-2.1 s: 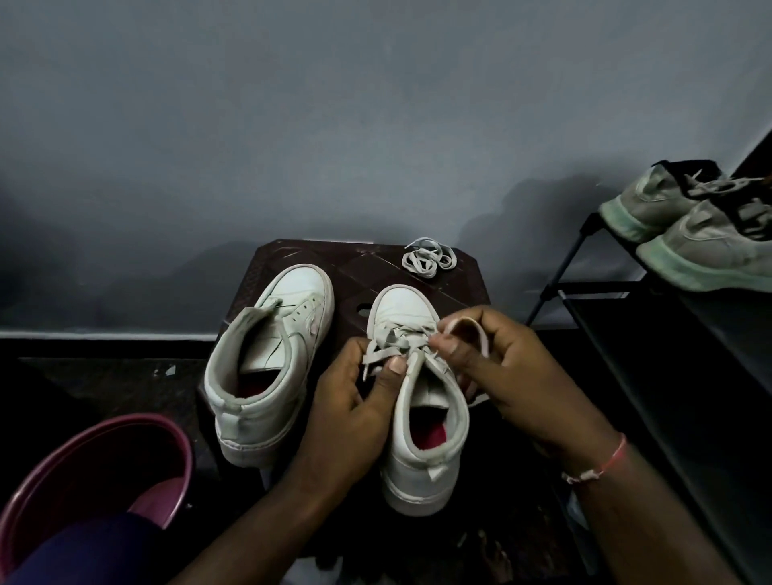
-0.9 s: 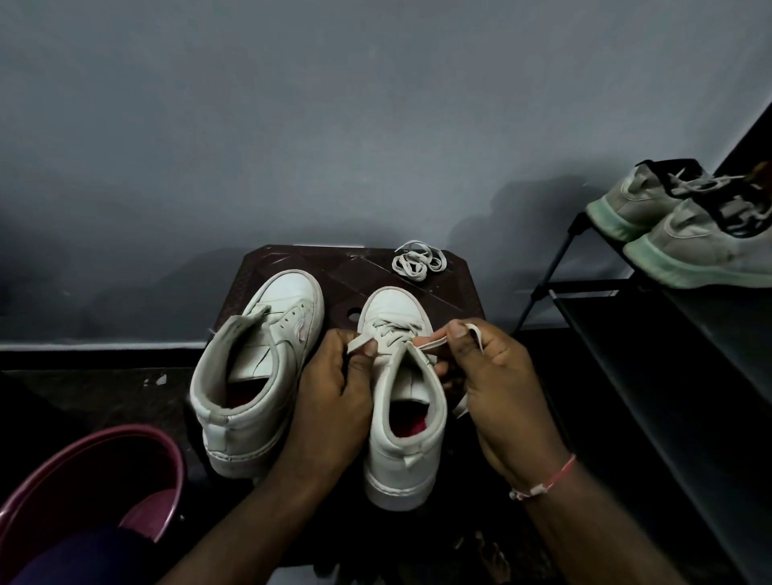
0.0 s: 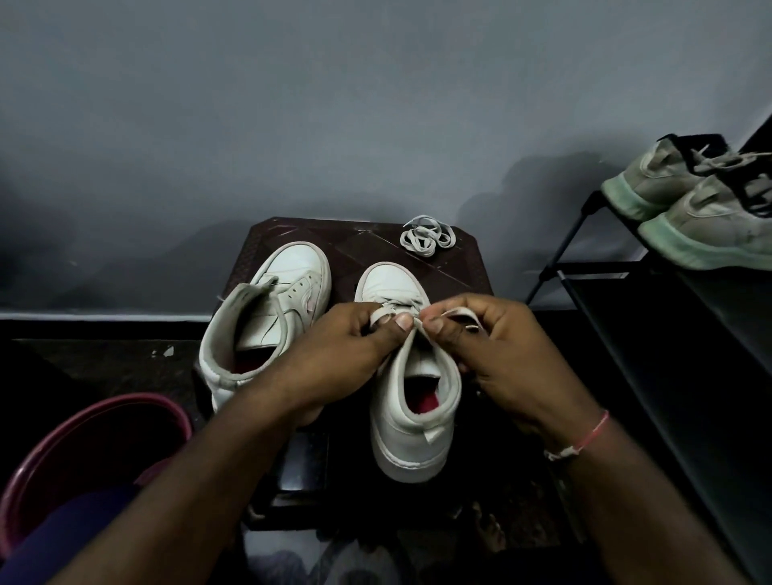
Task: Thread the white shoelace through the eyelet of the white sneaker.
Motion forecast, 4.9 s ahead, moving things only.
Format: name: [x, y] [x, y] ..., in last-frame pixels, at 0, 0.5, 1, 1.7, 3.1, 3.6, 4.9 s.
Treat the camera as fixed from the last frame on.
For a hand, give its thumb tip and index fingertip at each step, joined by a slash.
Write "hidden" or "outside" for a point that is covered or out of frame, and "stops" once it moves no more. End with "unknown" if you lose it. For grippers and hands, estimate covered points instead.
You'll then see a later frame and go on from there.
white sneaker: [408, 372] [410, 372] [412, 388] stops
white shoelace: [414, 314] [418, 313] [438, 269] [488, 188] [480, 256] [527, 316] [431, 274]
left hand: [417, 313]/[399, 346] [402, 305]/[383, 328] [439, 197]/[435, 181] [481, 272]/[490, 208] [498, 207]/[489, 222] [502, 297]/[543, 247] [431, 229]/[475, 246]
right hand: [425, 318]/[421, 322] [441, 299]/[440, 310] [471, 201]/[473, 180] [495, 2]/[474, 100] [480, 247]/[472, 213] [545, 259]/[533, 298] [460, 204]/[423, 231]

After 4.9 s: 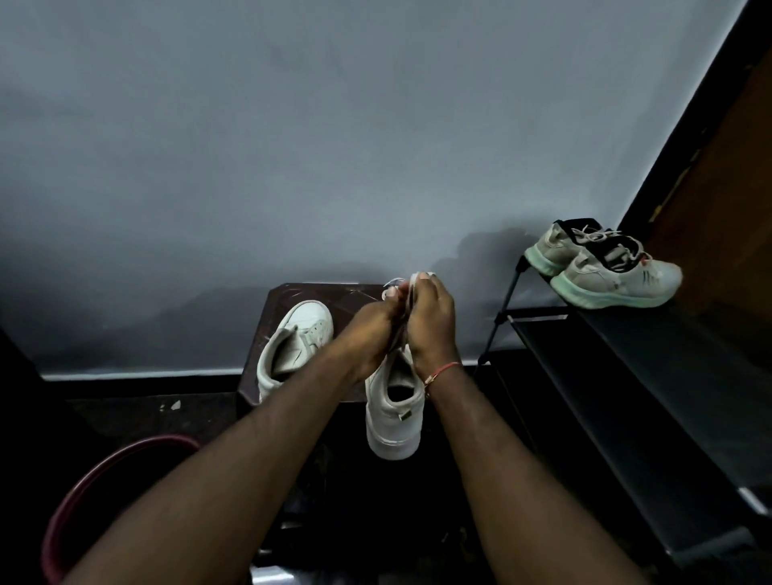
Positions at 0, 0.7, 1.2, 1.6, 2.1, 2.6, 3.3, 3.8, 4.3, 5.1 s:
white sneaker: [394, 396] [394, 396] [394, 396] [395, 391] [395, 394] [394, 394] [418, 361] [404, 336] [380, 317] [380, 317]
white sneaker: [294, 350] [294, 350] [294, 350] [294, 350] [294, 350] [294, 350] [294, 350] [294, 350] [294, 350] [334, 372]
white shoelace: [394, 287] [394, 287] [394, 287] [394, 287] [394, 287] [394, 287] [394, 287] [388, 276] [349, 258] [347, 322]
white shoelace: [402, 316] [394, 323] [411, 333] [408, 354] [396, 355] [404, 357] [425, 336] [407, 318] stops
left hand: [400, 289]/[425, 298] [393, 312]/[401, 311] [405, 325]/[413, 320] [398, 366]/[406, 357] [392, 362]/[395, 348] [396, 357]/[382, 342] [420, 348]/[414, 347] [402, 311]/[388, 309] [382, 305]/[375, 302] [335, 364]/[347, 338]
right hand: [414, 275]/[394, 291] [399, 322]/[389, 325] [404, 352]/[398, 329] [400, 373]/[400, 349] [409, 366]/[403, 367] [408, 372]/[401, 354] [429, 348]/[429, 333] [386, 287]/[401, 276] [359, 270]/[359, 267] [378, 338]/[359, 318]

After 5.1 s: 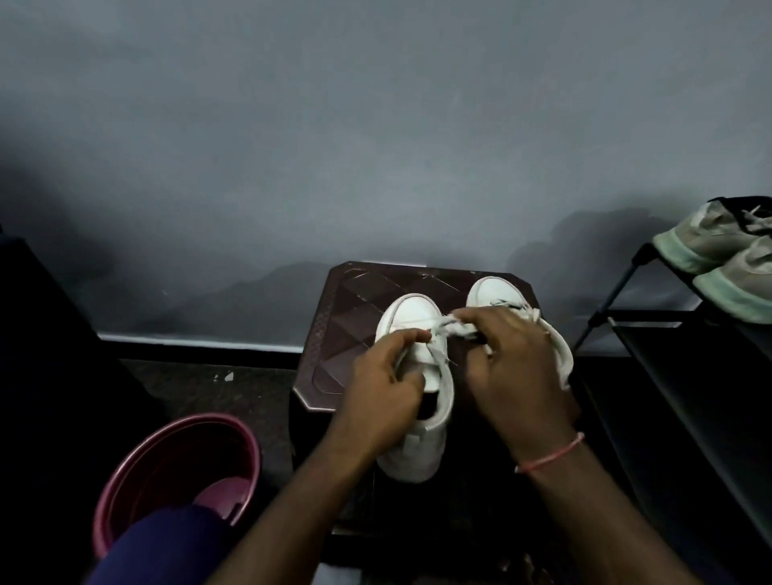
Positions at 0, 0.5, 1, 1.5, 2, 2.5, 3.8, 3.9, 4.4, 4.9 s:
white sneaker: [415, 386] [419, 402] [419, 402] [419, 402] [419, 402] [419, 402] [426, 371] stops
white shoelace: [449, 327] [426, 329] [396, 316] [361, 319] [364, 320] [369, 335] [313, 341] [311, 339] [312, 339] [319, 316]
left hand: [417, 375]/[433, 341] [420, 337]/[423, 325] [375, 307]/[366, 299] [382, 310]/[388, 281] [366, 326]/[351, 268] [389, 304]/[392, 288] [395, 325]/[396, 312] [396, 325]/[396, 310] [393, 327]/[403, 317] [394, 333]/[402, 287]
right hand: [477, 346]/[452, 317] [420, 344]/[414, 327] [439, 305]/[437, 308] [363, 308]/[367, 314] [407, 294]/[399, 285] [391, 298]/[396, 288] [424, 352]/[414, 342] [425, 353]/[413, 339] [424, 351]/[410, 330] [420, 355]/[402, 332]

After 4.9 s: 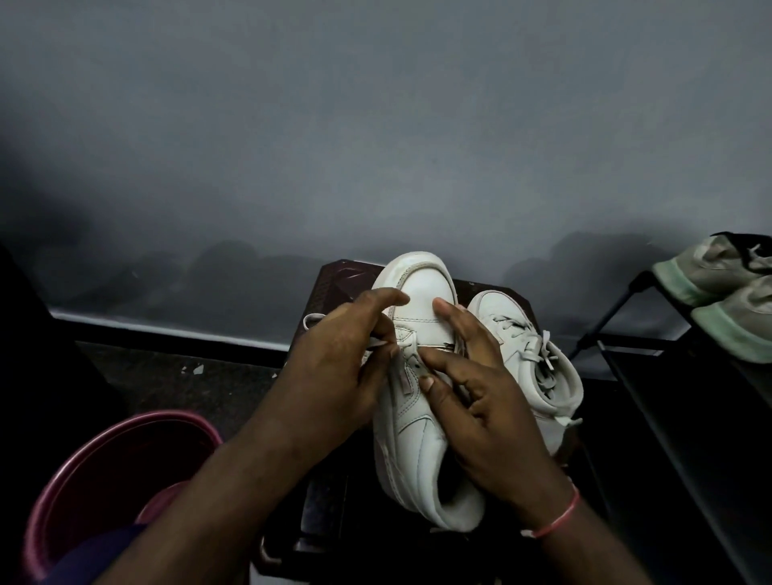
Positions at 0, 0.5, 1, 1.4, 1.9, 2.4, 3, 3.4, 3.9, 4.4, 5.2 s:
white sneaker: [422, 392] [405, 435] [416, 437] [415, 435] [413, 437] stops
white shoelace: [316, 323] [303, 344] [306, 339] [308, 351] [307, 347] [417, 331] [364, 335] [321, 352] [322, 356] [322, 351] [318, 350]
left hand: [398, 348]/[413, 296] [390, 360]/[402, 344] [386, 365]/[392, 353] [381, 365]/[398, 319] [386, 358]/[383, 336] [411, 371]/[400, 333] [393, 311]/[394, 323] [411, 350]/[419, 349] [427, 352]/[421, 362] [428, 359]/[422, 362] [428, 369]/[422, 366]
right hand: [423, 374]/[405, 346] [392, 383]/[381, 410] [401, 385]/[380, 379] [393, 367]/[384, 365] [396, 364]/[396, 371] [460, 312]/[456, 311] [399, 372]/[421, 373] [444, 364]/[430, 382] [455, 375]/[424, 371] [446, 374]/[421, 375] [437, 355]/[431, 360]

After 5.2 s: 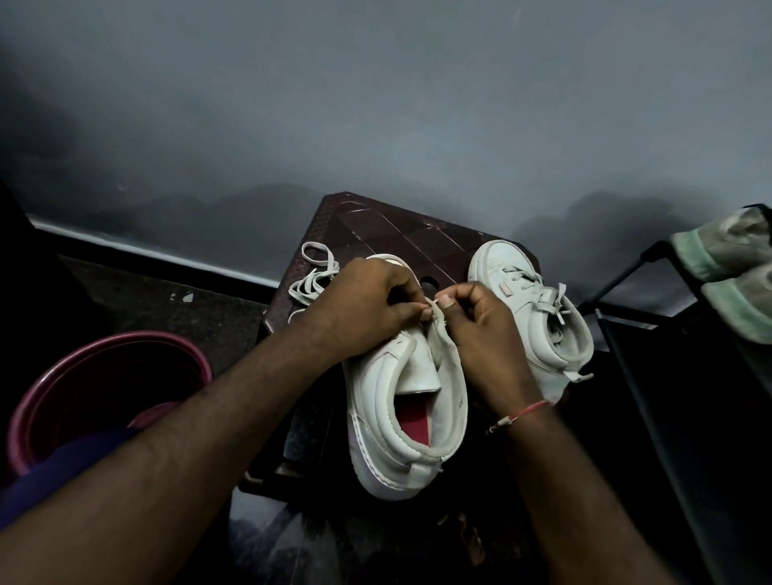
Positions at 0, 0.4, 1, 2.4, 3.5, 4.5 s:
white sneaker: [404, 378] [403, 378] [400, 380] [402, 386] [390, 421] hidden
white shoelace: [315, 277] [319, 277] [371, 284] [299, 287] [317, 288] [438, 151]
left hand: [430, 309]/[424, 306] [419, 306]/[435, 295] [420, 308]/[432, 297] [422, 311]/[423, 314] [282, 262]/[278, 266] outside
right hand: [440, 297]/[434, 301] [446, 277]/[431, 279] [504, 191]/[490, 195] [436, 280]/[443, 302] [403, 250]/[409, 256] outside

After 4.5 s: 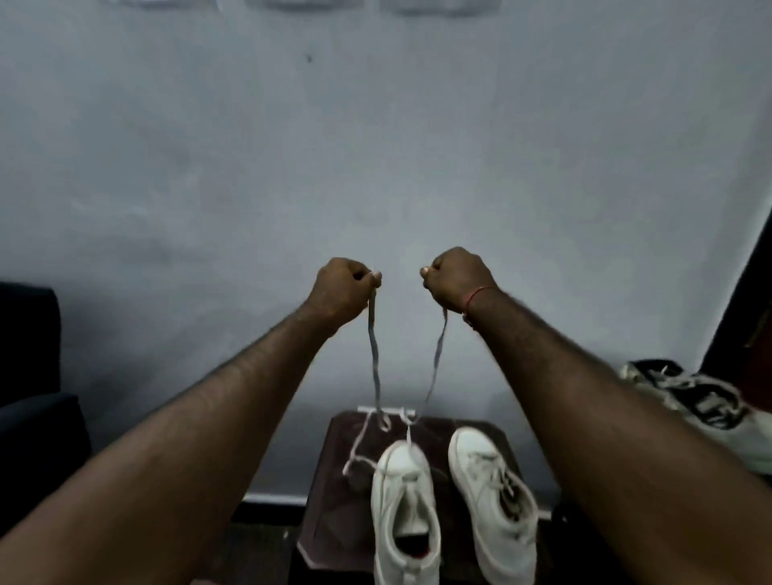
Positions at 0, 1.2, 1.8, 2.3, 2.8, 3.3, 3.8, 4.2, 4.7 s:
white shoelace: [392, 398] [412, 301] [411, 267] [392, 262] [399, 271] [391, 267] [400, 257] [350, 433] [372, 474]
left hand: [377, 275]/[378, 289] [428, 129]/[442, 140] [404, 31]/[409, 40] [378, 42]/[391, 45] [400, 45]/[413, 42] [398, 3]/[407, 20] [390, 3]/[406, 14] [363, 356]/[377, 359] [394, 432]/[388, 448]
right hand: [423, 271]/[428, 282] [421, 113]/[418, 152] [432, 211]/[428, 230] [430, 187]/[422, 195] [369, 327]/[384, 330] [397, 209]/[385, 228] [395, 189]/[389, 210] [408, 481]/[427, 469] [407, 455]/[412, 443]

